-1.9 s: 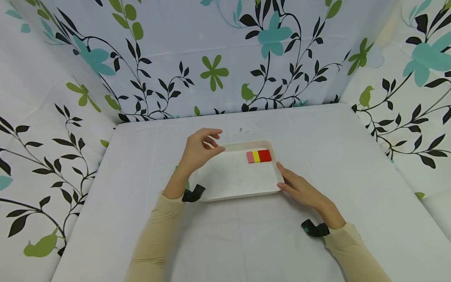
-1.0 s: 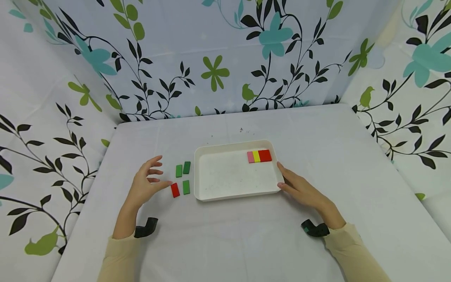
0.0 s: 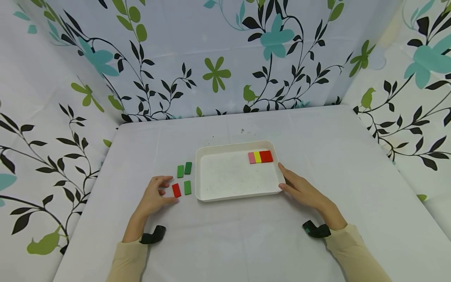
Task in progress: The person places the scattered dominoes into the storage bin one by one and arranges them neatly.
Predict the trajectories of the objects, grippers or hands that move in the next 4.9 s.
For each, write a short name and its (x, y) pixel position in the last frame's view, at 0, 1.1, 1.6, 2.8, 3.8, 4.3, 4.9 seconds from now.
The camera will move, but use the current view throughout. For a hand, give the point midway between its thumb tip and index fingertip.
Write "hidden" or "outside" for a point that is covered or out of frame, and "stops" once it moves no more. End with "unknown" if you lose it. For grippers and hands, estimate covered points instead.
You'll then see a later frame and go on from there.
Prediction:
red domino: (176, 190) (176, 190) (170, 183) (235, 129) (246, 153) (246, 156) (247, 157)
left hand: (173, 188) (174, 190) (167, 183) (231, 129) (243, 153) (244, 157) (244, 157)

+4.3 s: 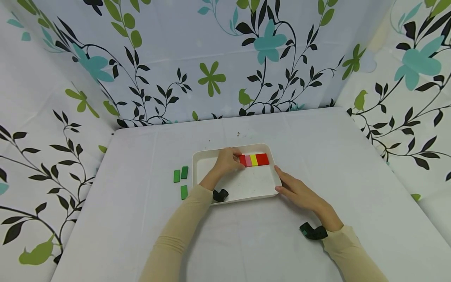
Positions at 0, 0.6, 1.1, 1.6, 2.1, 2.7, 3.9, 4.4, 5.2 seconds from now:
left hand: (240, 161) (240, 161) (240, 161) (242, 155) (223, 142) (163, 148) (172, 174) stops

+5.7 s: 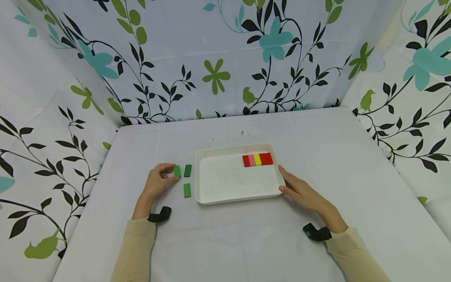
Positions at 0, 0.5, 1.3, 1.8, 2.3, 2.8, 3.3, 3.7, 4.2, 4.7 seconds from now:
light green domino: (177, 172) (169, 163) (213, 128) (233, 141) (237, 147) (240, 155) (240, 159) stops
left hand: (173, 172) (167, 163) (209, 130) (230, 140) (233, 147) (236, 155) (237, 159) stops

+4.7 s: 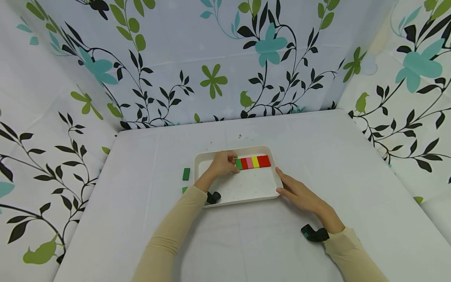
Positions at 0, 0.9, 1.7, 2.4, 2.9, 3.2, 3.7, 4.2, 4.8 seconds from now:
light green domino: (185, 190) (185, 190) (185, 190) (185, 190) (185, 193) (185, 193) (185, 192) (177, 177) (215, 151)
left hand: (235, 164) (201, 152) (176, 185) (182, 193) (182, 194) (182, 194) (180, 193) (174, 178) (208, 152)

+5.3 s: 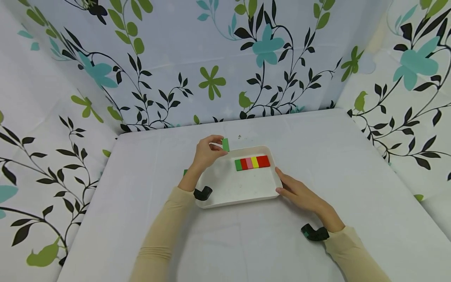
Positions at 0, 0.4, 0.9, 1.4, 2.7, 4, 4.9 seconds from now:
light green domino: (225, 144) (230, 155) (231, 160) (232, 164) stops
left hand: (222, 145) (226, 156) (229, 162) (229, 165) (229, 165) (175, 166) (182, 175)

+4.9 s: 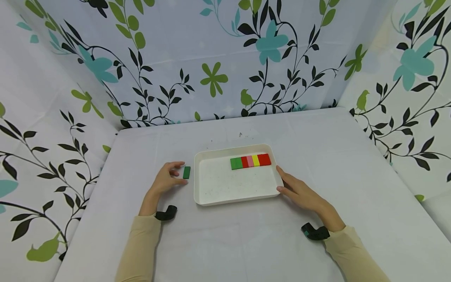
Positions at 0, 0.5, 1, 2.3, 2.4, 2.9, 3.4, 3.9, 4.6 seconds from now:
dark green domino: (187, 172) (187, 172) (187, 172) (189, 140) (196, 138) (221, 145) (225, 155) (227, 161) (228, 164)
left hand: (182, 172) (183, 173) (183, 172) (186, 141) (192, 139) (217, 145) (221, 156) (223, 162) (224, 165)

